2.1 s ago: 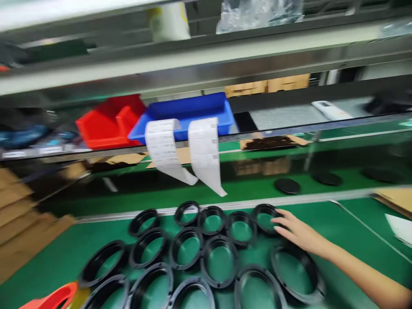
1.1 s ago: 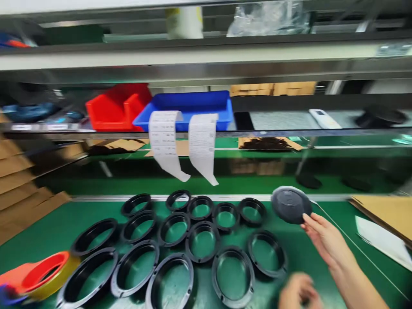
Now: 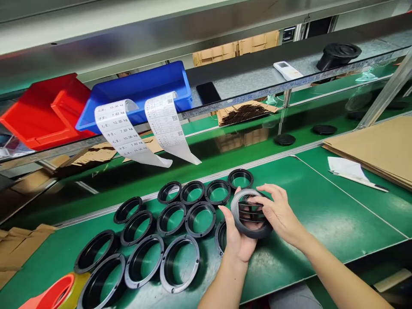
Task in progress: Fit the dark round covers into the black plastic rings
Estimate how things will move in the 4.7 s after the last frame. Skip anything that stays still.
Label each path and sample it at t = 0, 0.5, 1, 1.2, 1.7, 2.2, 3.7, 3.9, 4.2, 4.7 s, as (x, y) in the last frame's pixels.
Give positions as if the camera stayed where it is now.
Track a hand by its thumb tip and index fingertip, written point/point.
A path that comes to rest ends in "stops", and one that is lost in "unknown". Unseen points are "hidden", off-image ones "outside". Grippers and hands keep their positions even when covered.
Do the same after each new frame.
dark round louvered cover: (252, 214) (251, 212) (250, 213) (252, 214) (265, 204) (248, 203) (276, 206) stops
dark round louvered cover: (285, 140) (285, 140) (285, 140) (285, 140) (285, 140) (285, 140) (262, 139) (241, 150) (216, 208) (238, 213)
left hand: (221, 205)/(239, 190) (220, 203)/(239, 191) (220, 203)/(238, 192) (225, 203)/(239, 193) (212, 200)/(216, 193) (220, 201)/(219, 198) unknown
right hand: (264, 209)/(251, 203) (271, 197)/(253, 199) (267, 218)/(249, 204) (257, 248)/(247, 210) (257, 220)/(256, 187) (244, 225)/(240, 192) (265, 136)/(266, 139) (246, 152)/(255, 158) (234, 208)/(235, 214) (245, 206)/(235, 201)

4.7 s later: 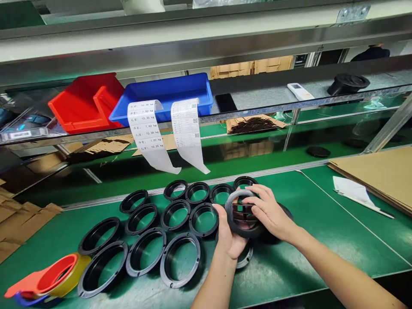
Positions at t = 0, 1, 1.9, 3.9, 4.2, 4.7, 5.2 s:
dark round louvered cover: (245, 213) (244, 209) (241, 186) (249, 185) stops
dark round louvered cover: (318, 152) (318, 152) (318, 152) (239, 198) (236, 207) (242, 215) (247, 214)
left hand: (216, 203)/(240, 195) (217, 201)/(242, 197) (221, 206)/(226, 197) (215, 196)/(216, 188) (217, 200)/(230, 191) (215, 201)/(234, 192) (218, 199)/(239, 190)
right hand: (251, 208)/(241, 204) (259, 213)/(244, 199) (239, 197)/(238, 177) (244, 224)/(236, 217) (244, 249)/(232, 235) (257, 207)/(244, 200) (257, 207)/(244, 206)

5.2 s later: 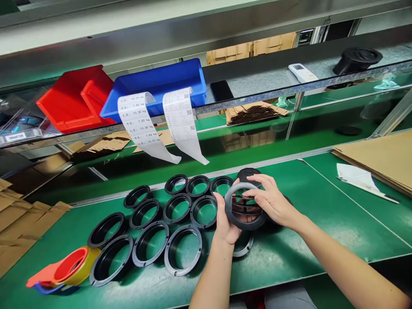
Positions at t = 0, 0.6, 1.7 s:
dark round louvered cover: (246, 206) (242, 203) (225, 234)
left hand: (217, 191)/(238, 182) (215, 190)/(236, 182) (185, 201)/(185, 198)
right hand: (256, 198)/(244, 198) (261, 203)/(243, 193) (231, 248)/(226, 213)

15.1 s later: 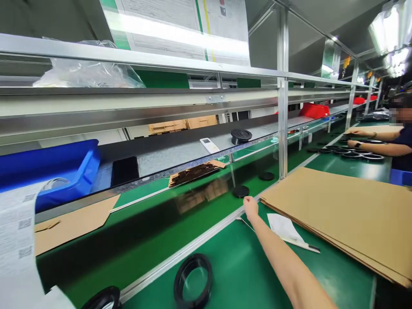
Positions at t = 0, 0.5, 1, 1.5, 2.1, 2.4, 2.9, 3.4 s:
dark round louvered cover: (241, 191) (228, 208) (198, 246) outside outside outside outside outside

